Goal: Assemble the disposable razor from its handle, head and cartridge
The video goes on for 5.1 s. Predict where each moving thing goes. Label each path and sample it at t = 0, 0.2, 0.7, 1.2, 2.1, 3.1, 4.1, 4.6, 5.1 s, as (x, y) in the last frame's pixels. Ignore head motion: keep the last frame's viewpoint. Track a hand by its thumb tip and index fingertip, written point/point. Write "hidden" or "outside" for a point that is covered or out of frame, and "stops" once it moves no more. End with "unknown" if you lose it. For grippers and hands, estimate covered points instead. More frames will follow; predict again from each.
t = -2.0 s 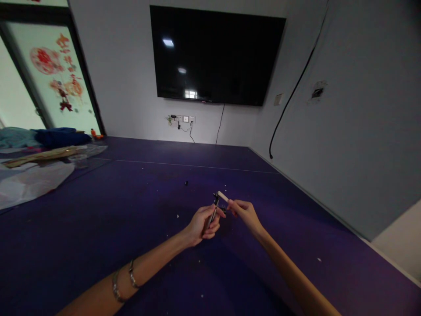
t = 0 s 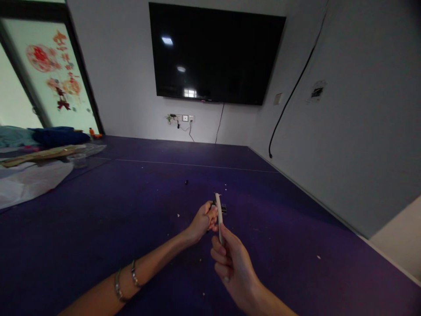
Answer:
white toothbrush: (220, 223) (226, 212) (222, 217) (221, 222) (217, 225) (228, 196) (227, 199) (229, 198) (230, 198)
right hand: (222, 222)/(218, 233) (224, 214)/(222, 226) (222, 219)/(219, 228) (221, 223)/(217, 230) (219, 224)/(215, 230) (227, 195)/(230, 204) stops

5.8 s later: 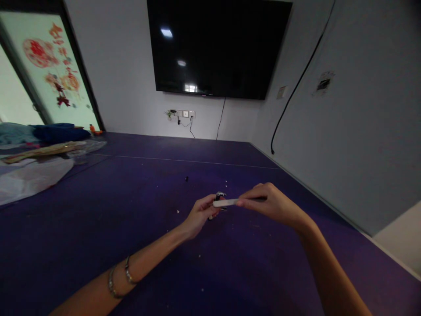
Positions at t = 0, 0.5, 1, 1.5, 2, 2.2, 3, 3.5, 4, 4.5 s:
black and silver razor handle: (214, 207) (215, 205) (214, 204) (214, 207) (209, 198) (203, 191) (199, 188) (202, 192) (209, 200) (211, 203)
white toothbrush: (239, 201) (242, 193) (240, 190) (235, 204) (244, 185) (246, 178) (214, 220) stops
left hand: (222, 206)/(224, 202) (221, 204)/(224, 202) (220, 203)/(223, 201) (222, 205)/(224, 204) (215, 197)/(218, 195) (209, 188)/(212, 186) (206, 186)/(208, 184) (209, 190)/(211, 188) (216, 199)/(218, 198) (217, 201)/(219, 201)
right hand: (239, 200)/(236, 203) (243, 196)/(244, 204) (240, 195)/(243, 205) (237, 201)/(242, 212) (246, 193)/(243, 197) (246, 184)/(243, 190) (216, 214)/(218, 218) (213, 213)/(218, 219) (226, 203)/(224, 202) (225, 205)/(221, 203)

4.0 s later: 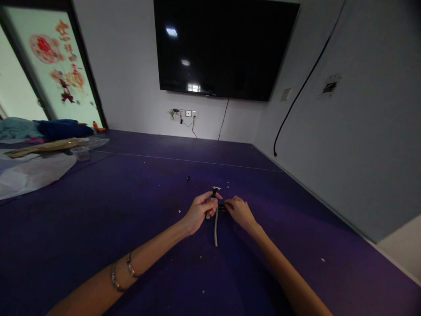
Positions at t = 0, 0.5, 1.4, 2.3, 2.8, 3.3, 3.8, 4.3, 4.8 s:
black and silver razor handle: (212, 201) (213, 204) (212, 202) (217, 201) (218, 202) (217, 203) (219, 203) (219, 204) (206, 193)
black razor blade cartridge: hidden hidden (224, 199) (220, 187) (220, 189) (219, 190) (221, 191) (221, 191) (202, 177)
left hand: (218, 200)/(220, 199) (220, 202)/(222, 202) (218, 201)/(220, 200) (224, 207)/(220, 202) (224, 208)/(221, 203) (224, 208)/(221, 204) (225, 209)/(222, 205) (225, 210)/(224, 205) (213, 193)/(210, 189)
right hand: (227, 204)/(225, 204) (226, 206)/(222, 204) (229, 200)/(222, 197) (228, 189)/(226, 180) (228, 190)/(224, 181) (229, 190)/(225, 185) (230, 192)/(236, 191) (229, 192)/(236, 190) (217, 204)/(220, 205)

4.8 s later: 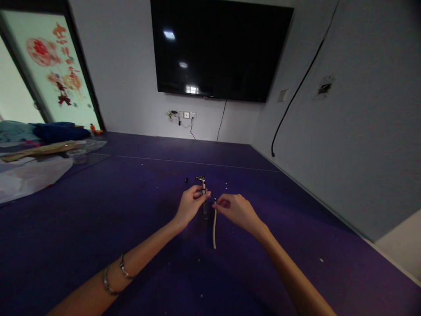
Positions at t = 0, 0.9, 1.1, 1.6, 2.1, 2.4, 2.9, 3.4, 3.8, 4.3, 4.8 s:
black and silver razor handle: (204, 195) (207, 210) (206, 214) (205, 215) stops
black razor blade cartridge: (200, 178) (210, 196) (210, 200) (210, 201) (210, 201) (210, 201) (210, 201) (210, 201) (210, 201) hidden hidden
small black razor head: (187, 180) (187, 180) (187, 180) (187, 180) (187, 180) (187, 180) (185, 180) (186, 178) (192, 174) (222, 185) (217, 193)
left hand: (211, 195)/(208, 191) (194, 180)/(193, 189) (191, 177)/(191, 186) (186, 174)/(187, 183) (180, 180)/(182, 182) (182, 185)/(182, 180) (187, 183)/(186, 175) (187, 183)/(189, 172) (195, 179)/(195, 171) (221, 200)/(225, 185) (217, 202)/(221, 188)
right hand: (215, 205)/(218, 207) (210, 215)/(214, 225) (209, 216)/(213, 225) (208, 221)/(211, 226) (225, 211)/(223, 200) (224, 215)/(222, 198) (226, 214)/(223, 200) (226, 214)/(222, 199) (227, 207)/(225, 197) (225, 194)/(222, 190) (218, 197)/(218, 195)

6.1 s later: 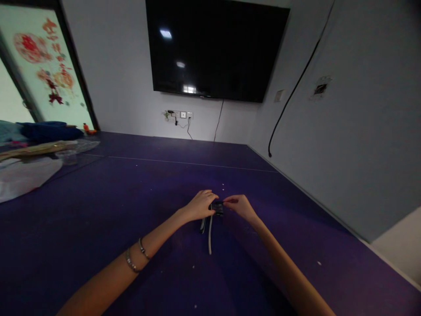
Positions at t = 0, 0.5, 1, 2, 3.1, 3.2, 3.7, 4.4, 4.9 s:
black and silver razor handle: (203, 224) (203, 224) (203, 224) (203, 224) (205, 210) (208, 209) (236, 213) (272, 228) (277, 234)
white toothbrush: (210, 230) (210, 230) (210, 230) (210, 230) (210, 230) (210, 230) (210, 230) (212, 227) (231, 226)
black razor blade cartridge: hidden hidden hidden hidden (207, 195) (210, 192) (232, 193) (258, 209) (260, 209)
left hand: (214, 211)/(220, 201) (216, 214)/(219, 208) (218, 213)/(219, 208) (216, 208)/(219, 200) (207, 217)/(202, 219) (208, 215)/(203, 217) (221, 223)/(212, 227) (212, 226)/(208, 230) (227, 226)/(222, 225)
right hand: (224, 203)/(223, 203) (224, 207)/(221, 206) (223, 208)/(220, 208) (224, 207)/(219, 205) (220, 200)/(219, 195) (216, 202)/(217, 198) (235, 204)/(233, 202) (269, 220)/(269, 224) (235, 210)/(234, 206)

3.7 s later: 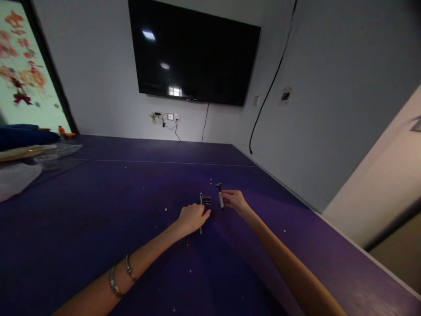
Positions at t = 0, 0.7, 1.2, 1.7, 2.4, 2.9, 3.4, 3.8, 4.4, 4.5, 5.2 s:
black and silver razor handle: (221, 198) (250, 209) stops
white toothbrush: (201, 212) (201, 213) (216, 207) (243, 205) (258, 210) stops
clear cartridge tray: (207, 201) (207, 201) (207, 201) (206, 201) (205, 200) (205, 199) (224, 208) (241, 204) (263, 206) stops
black razor blade cartridge: (218, 185) (241, 198) stops
left hand: (210, 210)/(202, 215) (202, 214)/(198, 219) (214, 211)/(210, 212) (218, 209)/(215, 203) (205, 204)/(205, 190) (204, 204)/(206, 190) (221, 214)/(224, 195) (223, 212)/(223, 195) (200, 208)/(202, 200) (200, 208)/(202, 200) (197, 206)/(199, 199)
right hand: (221, 194)/(220, 193) (250, 206)/(249, 209) (220, 198)/(220, 195) (240, 197)/(238, 197) (254, 204)/(253, 206) (254, 201)/(254, 205) (230, 218)/(227, 200) (243, 211)/(239, 198) (267, 212)/(259, 202) (267, 212)/(259, 202) (258, 204)/(253, 195)

